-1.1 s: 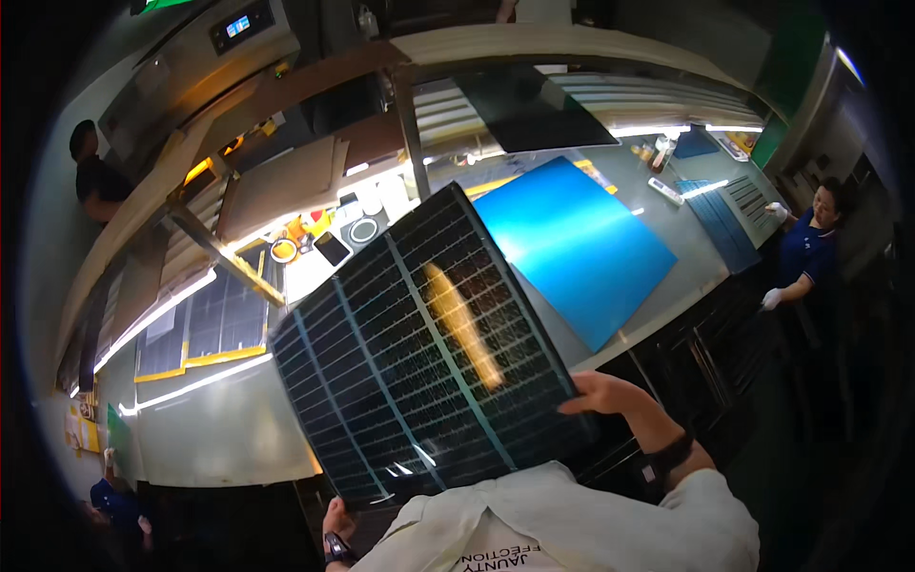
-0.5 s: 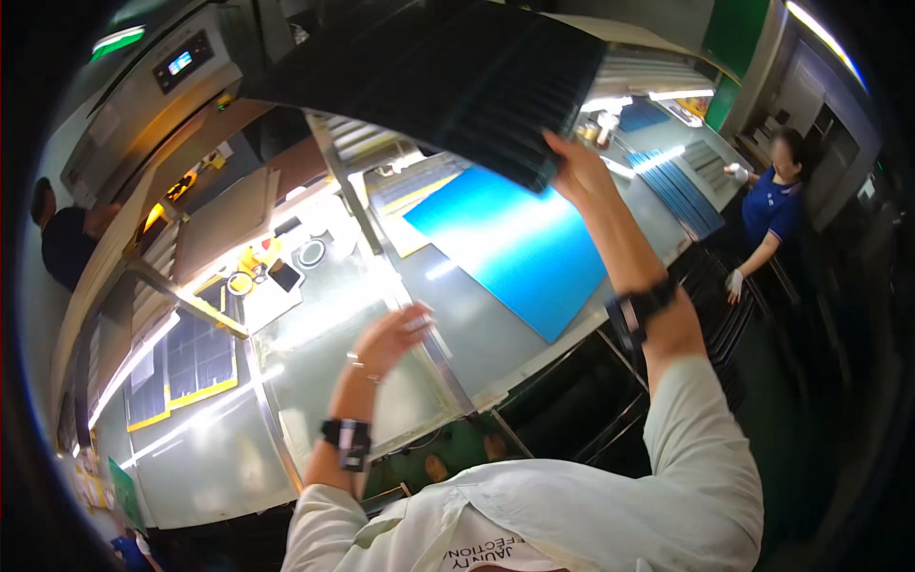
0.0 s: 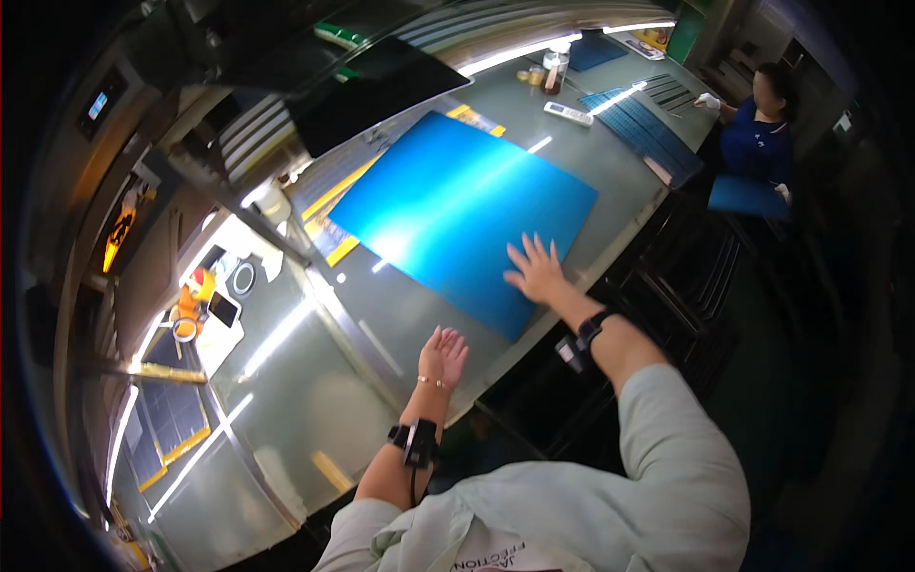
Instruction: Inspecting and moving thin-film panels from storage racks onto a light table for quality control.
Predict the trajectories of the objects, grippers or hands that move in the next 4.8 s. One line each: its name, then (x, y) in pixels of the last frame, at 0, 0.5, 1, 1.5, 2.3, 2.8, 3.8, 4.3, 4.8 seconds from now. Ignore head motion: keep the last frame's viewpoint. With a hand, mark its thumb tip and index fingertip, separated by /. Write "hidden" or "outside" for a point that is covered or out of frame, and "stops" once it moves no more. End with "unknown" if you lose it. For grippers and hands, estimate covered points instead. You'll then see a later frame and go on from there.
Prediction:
blue panel: (465, 214) (465, 214) (456, 233) (476, 350) (767, 558) (736, 522) (706, 493) (703, 478) (693, 503)
left hand: (439, 327)/(451, 328) (476, 318)/(454, 293) (418, 337)/(424, 340) (348, 419)/(352, 418) unknown
right hand: (508, 277)/(511, 246) (538, 243)/(542, 234) (564, 217)/(583, 209) (582, 383)/(571, 388) outside (700, 562)/(694, 564) (678, 529)/(672, 532) (675, 513)/(675, 515) (608, 533)/(605, 530)

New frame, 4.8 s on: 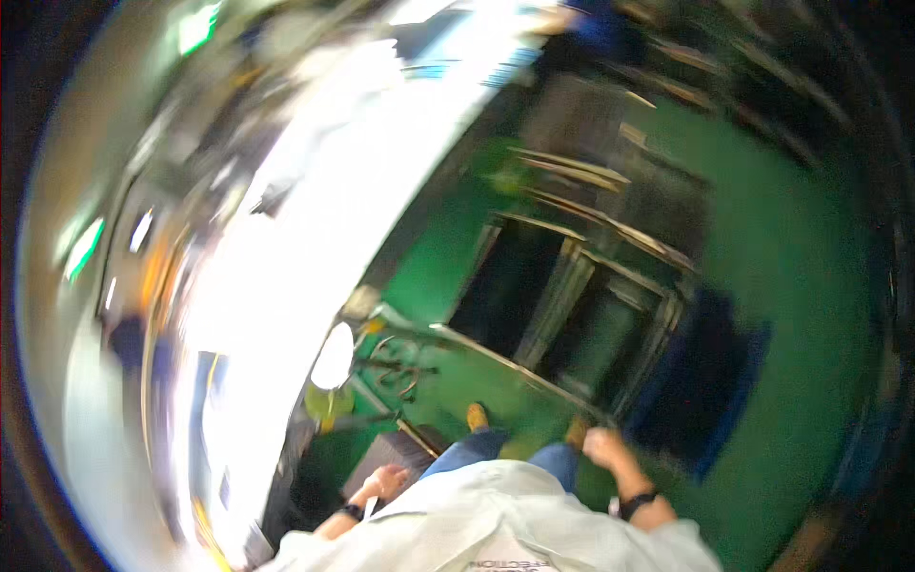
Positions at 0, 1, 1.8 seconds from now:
left hand: (405, 481)/(408, 475) (450, 509)/(458, 508) (440, 487)/(449, 485)
right hand: (588, 442)/(587, 440) (197, 389)/(207, 396) (208, 392)/(209, 394)

